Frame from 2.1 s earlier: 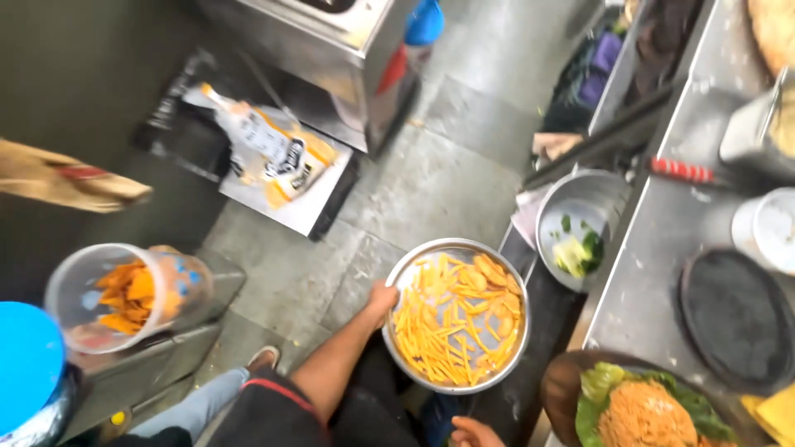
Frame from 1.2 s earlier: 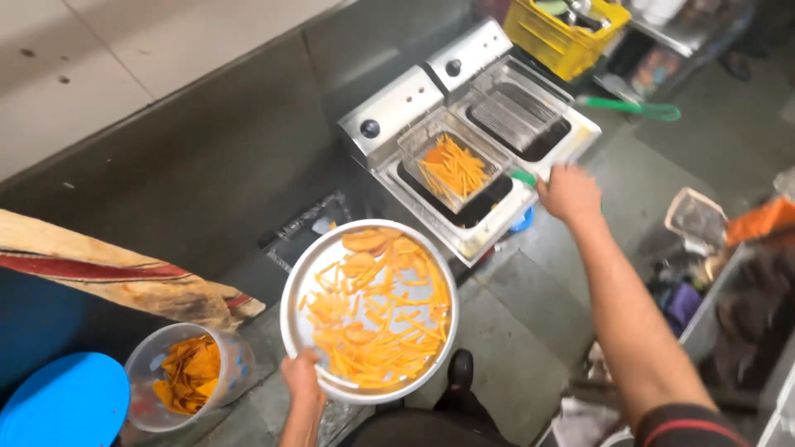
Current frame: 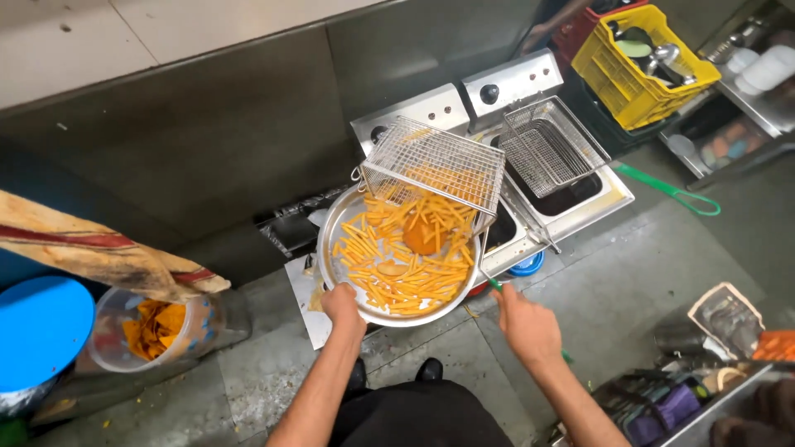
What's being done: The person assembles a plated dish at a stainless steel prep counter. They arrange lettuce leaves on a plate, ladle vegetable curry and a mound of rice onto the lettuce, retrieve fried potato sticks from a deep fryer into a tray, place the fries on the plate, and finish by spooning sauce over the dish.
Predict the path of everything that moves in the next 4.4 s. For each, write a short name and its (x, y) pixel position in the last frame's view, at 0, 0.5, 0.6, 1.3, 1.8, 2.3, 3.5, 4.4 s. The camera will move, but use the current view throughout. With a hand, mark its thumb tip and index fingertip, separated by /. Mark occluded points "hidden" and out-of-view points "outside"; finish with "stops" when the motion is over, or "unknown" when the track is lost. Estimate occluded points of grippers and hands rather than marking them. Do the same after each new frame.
round steel tray of fries: (400, 252) (409, 248) (413, 252) (417, 262) (421, 242) (348, 263) (386, 223) outside
wire fryer basket with green handle: (434, 174) (439, 179) (442, 182) (503, 190) (442, 142) (477, 173) (496, 140) hidden
round fried patty: (424, 233) (430, 243) (434, 248) (438, 255) (441, 234) (371, 257) (401, 232) outside
left hand: (350, 289)/(350, 285) (354, 271)/(356, 264) (358, 272)/(361, 263) (362, 282)/(363, 276) (364, 274)/(366, 264) (292, 300)/(297, 289) (327, 222)/(333, 218) (507, 370)/(511, 375)
right hand: (496, 298)/(509, 300) (534, 299)/(534, 289) (527, 297)/(529, 288) (526, 299)/(521, 325) (537, 254)/(546, 255) (524, 259)/(538, 277) (541, 184)/(555, 191) outside

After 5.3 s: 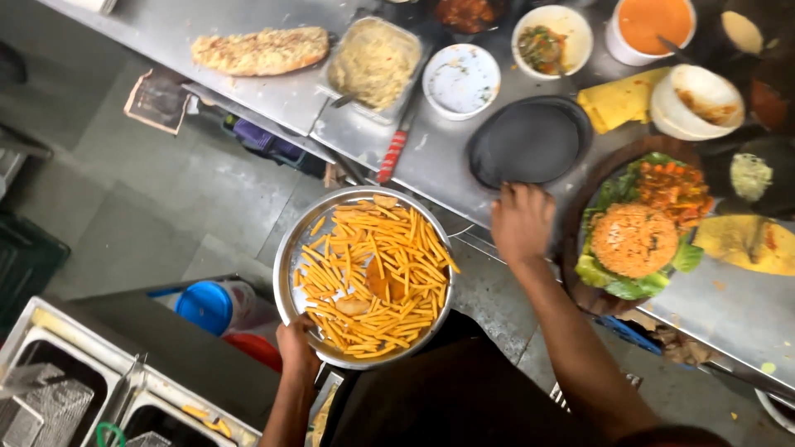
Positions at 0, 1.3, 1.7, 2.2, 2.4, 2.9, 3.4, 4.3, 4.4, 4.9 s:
round steel tray of fries: (364, 277) (349, 308) (435, 253) (489, 201) (488, 200) (482, 214) stops
black oval sizzler plate: (530, 143) (484, 344) (552, 306) hidden hidden hidden hidden hidden hidden hidden
round fried patty: (384, 279) (376, 319) (463, 257) (514, 204) (512, 203) (494, 221) stops
left hand: (308, 321)/(311, 314) (287, 353)/(291, 339) (370, 294)/(372, 286) (419, 241)/(420, 229) (417, 235)/(419, 224) (415, 214)/(400, 196) (499, 188)/(529, 140) (491, 193)/(510, 162) (494, 189)/(510, 163) (508, 192)/(520, 174)
right hand: (492, 205)/(505, 182) (507, 389)/(500, 382) (558, 328)/(549, 318) (583, 301)/(578, 292) (583, 303)/(575, 287) (518, 303)/(515, 285) (503, 202)/(540, 165) (519, 195)/(539, 168) (523, 192)/(545, 167) (535, 192)/(554, 179)

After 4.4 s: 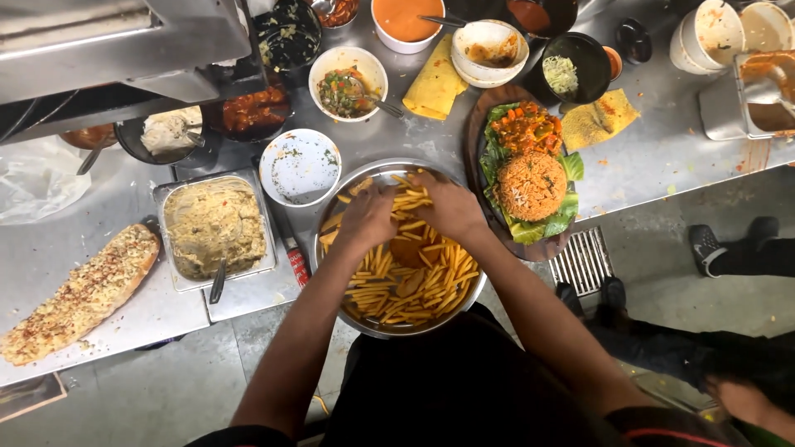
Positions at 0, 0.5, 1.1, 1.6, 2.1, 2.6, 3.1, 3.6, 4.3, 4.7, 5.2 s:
handful of fries: (407, 201) (417, 202) (411, 204) (392, 216) (442, 191) (522, 137) (559, 126) (540, 142) (534, 147) (540, 139) (534, 147)
left hand: (394, 225)/(386, 194) (408, 225)/(403, 200) (419, 218)/(384, 213) (405, 231)/(388, 213) (448, 205)/(424, 187) (517, 149)/(498, 133) (529, 158)/(511, 127) (528, 166)/(512, 146) (517, 165)/(511, 154) (509, 172)/(502, 159) (492, 167)/(493, 156)
right hand: (418, 215)/(416, 182) (428, 213)/(431, 189) (423, 239)/(417, 209) (418, 247)/(416, 192) (494, 209)/(482, 194) (578, 162)/(568, 151) (563, 140)/(552, 124) (526, 141)/(509, 136) (523, 146)/(501, 143) (572, 97)/(556, 91) (609, 120)/(597, 112)

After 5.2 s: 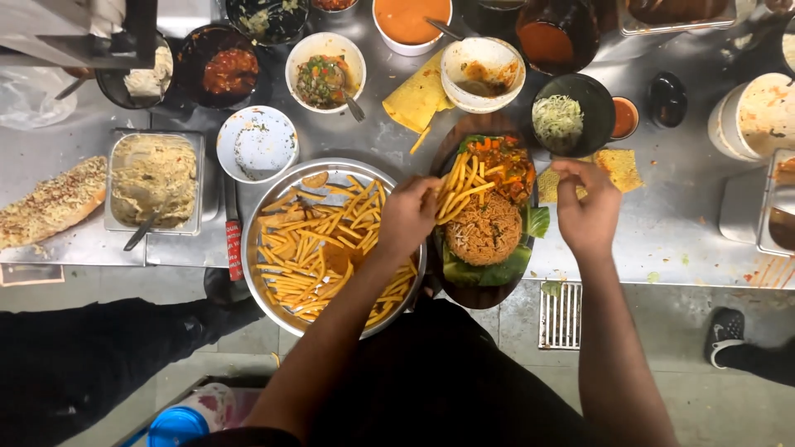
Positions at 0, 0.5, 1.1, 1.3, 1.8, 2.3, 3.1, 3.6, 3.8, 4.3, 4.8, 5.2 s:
handful of fries: (463, 185) (449, 191) (449, 173) (451, 171) (443, 169) (446, 171) (476, 175) (452, 177) (445, 179) (444, 174) (469, 176) (474, 171)
left hand: (431, 191)/(435, 180) (409, 147)/(403, 140) (374, 185)/(370, 179) (369, 192)/(366, 187) (381, 192)/(378, 187) (423, 158)/(424, 157) (456, 176)/(457, 171) (426, 176)/(427, 168) (429, 178)/(434, 163) (390, 172)/(401, 163) (387, 141)/(392, 138) (343, 177)/(341, 173)
right hand: (568, 177)/(558, 164) (479, 227)/(468, 215) (412, 212)/(396, 186) (408, 208)/(395, 187) (398, 206)/(388, 189) (441, 191)/(446, 177) (486, 191)/(489, 184) (451, 192)/(453, 178) (452, 193)/(450, 178) (420, 215)/(416, 205) (403, 181)/(406, 175) (394, 172)/(401, 162)

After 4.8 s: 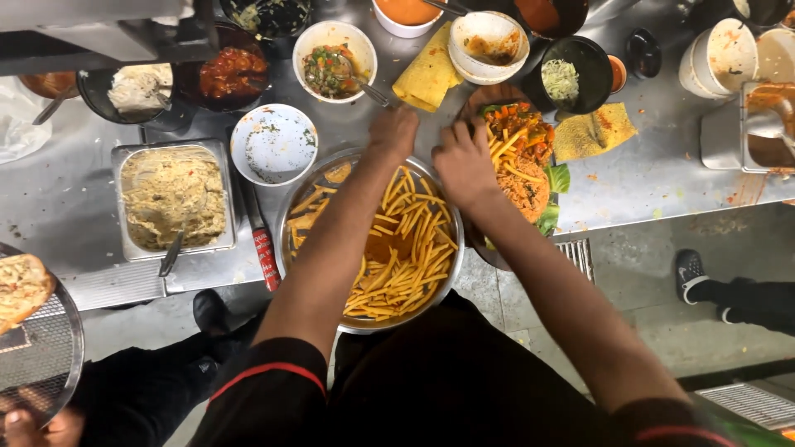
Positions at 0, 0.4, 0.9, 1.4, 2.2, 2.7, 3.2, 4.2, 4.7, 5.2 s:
handful of fries: (503, 151) (500, 148) (511, 151) (483, 153) (483, 153) (483, 153) (495, 145) (490, 126) stops
left hand: (403, 132)/(407, 129) (391, 168)/(388, 164) (489, 149)/(484, 143) (393, 189)/(392, 184) (364, 195)/(362, 184) (381, 183)/(369, 186) (495, 141)/(482, 142) (450, 147)/(451, 139) (428, 176)/(425, 175) (354, 288)/(350, 291)
right hand: (446, 165)/(445, 159) (426, 159)/(429, 149) (523, 149)/(528, 147) (515, 173)/(518, 165) (408, 189)/(404, 181) (508, 168)/(513, 168) (539, 169)/(537, 160) (561, 173)/(554, 163) (545, 188)/(537, 177) (441, 254)/(429, 243)

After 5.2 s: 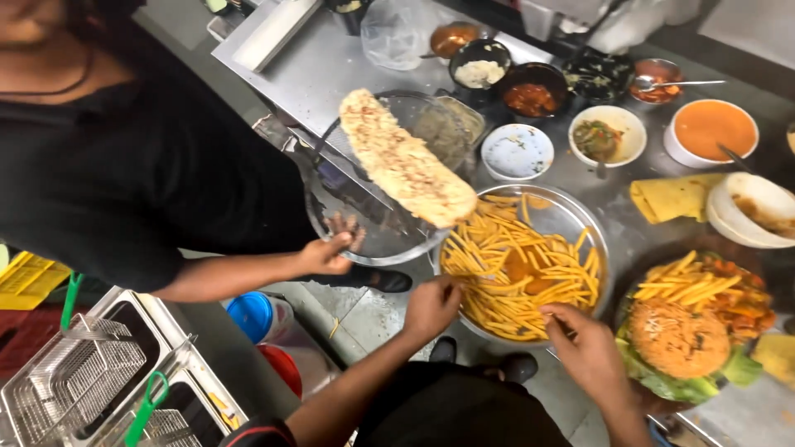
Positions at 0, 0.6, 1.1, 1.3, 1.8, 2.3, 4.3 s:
round steel tray of fries: (522, 263) (522, 263) (510, 252) (514, 255) (510, 280) (466, 329) hidden
round fried patty: (525, 269) (525, 269) (510, 253) (516, 260) (518, 286) (475, 338) hidden
left hand: (461, 289)/(456, 290) (421, 255)/(430, 262) (444, 253)/(455, 253) (447, 256)/(451, 253) (439, 285)/(449, 284) (394, 331)/(401, 325) (518, 355)/(513, 352)
right hand: (547, 321)/(544, 306) (434, 334)/(434, 319) (441, 371)/(440, 356) (459, 401)/(456, 382) outside outside outside

